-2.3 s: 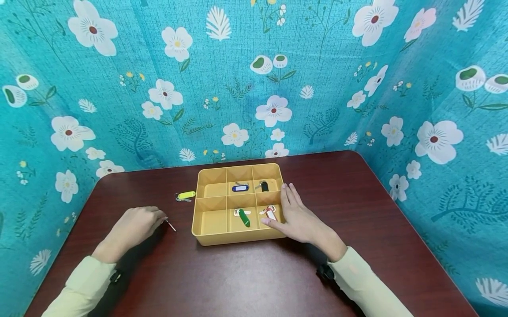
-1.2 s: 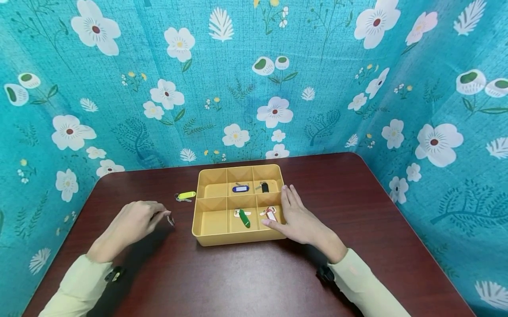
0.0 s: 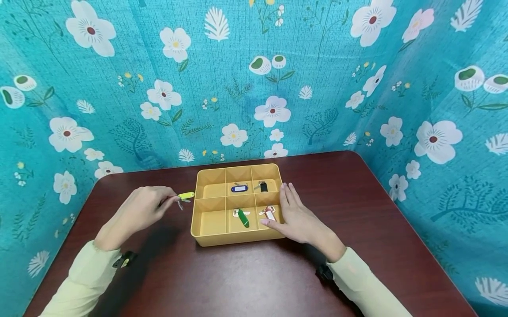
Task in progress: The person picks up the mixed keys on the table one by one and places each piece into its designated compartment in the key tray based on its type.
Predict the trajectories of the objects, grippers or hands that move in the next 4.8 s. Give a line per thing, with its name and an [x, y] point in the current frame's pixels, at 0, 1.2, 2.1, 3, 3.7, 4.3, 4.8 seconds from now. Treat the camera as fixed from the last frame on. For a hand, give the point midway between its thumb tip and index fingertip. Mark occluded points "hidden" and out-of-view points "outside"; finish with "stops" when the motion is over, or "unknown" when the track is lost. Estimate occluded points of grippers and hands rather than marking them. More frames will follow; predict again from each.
plain silver key: [179, 204] [194, 198] [209, 198] [216, 199] [218, 203] [218, 207] [219, 211]
left hand: [180, 202] [196, 193] [211, 193] [219, 196] [219, 199] [221, 205] [222, 206]

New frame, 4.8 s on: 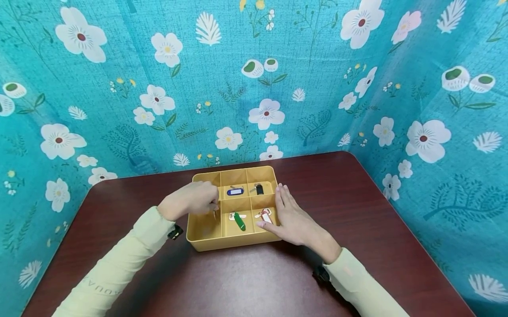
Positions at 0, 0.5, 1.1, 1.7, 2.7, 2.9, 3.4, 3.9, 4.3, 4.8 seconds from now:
plain silver key: [214, 214] [215, 217] [216, 220] [215, 221] [211, 228] stops
left hand: [217, 209] [218, 212] [217, 216] [215, 218] [214, 215] [211, 211] [205, 204] [199, 195] [193, 195] [187, 194]

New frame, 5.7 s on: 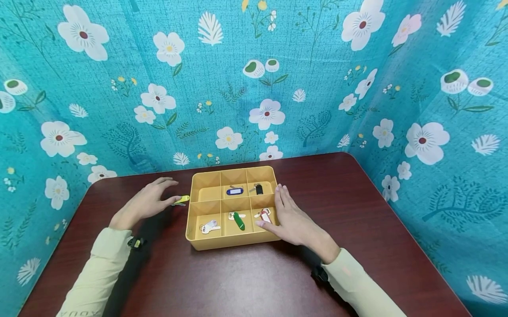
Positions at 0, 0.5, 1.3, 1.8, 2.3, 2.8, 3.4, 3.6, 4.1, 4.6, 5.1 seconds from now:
key with yellow tag: [183, 200] [183, 200] [183, 200] [183, 200] [180, 201] [179, 200] [178, 200] [177, 200] [176, 198] [173, 198] [170, 199]
left hand: [182, 191] [180, 196] [179, 200] [178, 200] [177, 201] [176, 201] [175, 201] [175, 202] [174, 202] [169, 206] [165, 204]

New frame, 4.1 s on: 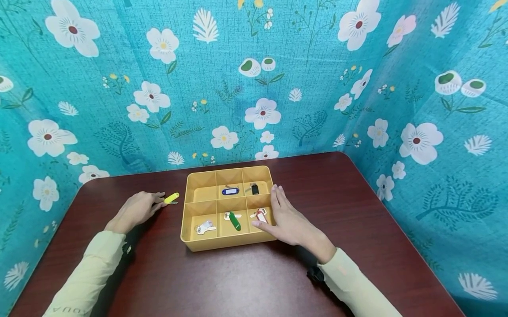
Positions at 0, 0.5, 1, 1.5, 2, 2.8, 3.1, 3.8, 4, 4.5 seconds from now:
key with yellow tag: [171, 199] [167, 199] [164, 199] [166, 202] [168, 199] [175, 193] [177, 192] [186, 185] [190, 182] [193, 180]
left hand: [168, 203] [163, 206] [159, 204] [162, 200] [166, 196] [173, 191] [175, 190] [183, 180] [189, 177] [193, 176]

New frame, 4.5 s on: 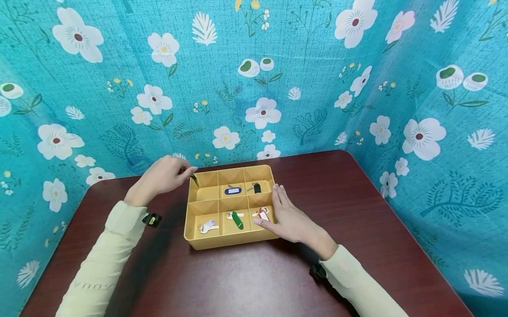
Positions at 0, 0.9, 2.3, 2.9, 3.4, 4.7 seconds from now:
key with yellow tag: [194, 180] [205, 179] [214, 182] [213, 186] [211, 186] [210, 193]
left hand: [194, 175] [206, 175] [214, 176] [214, 181] stops

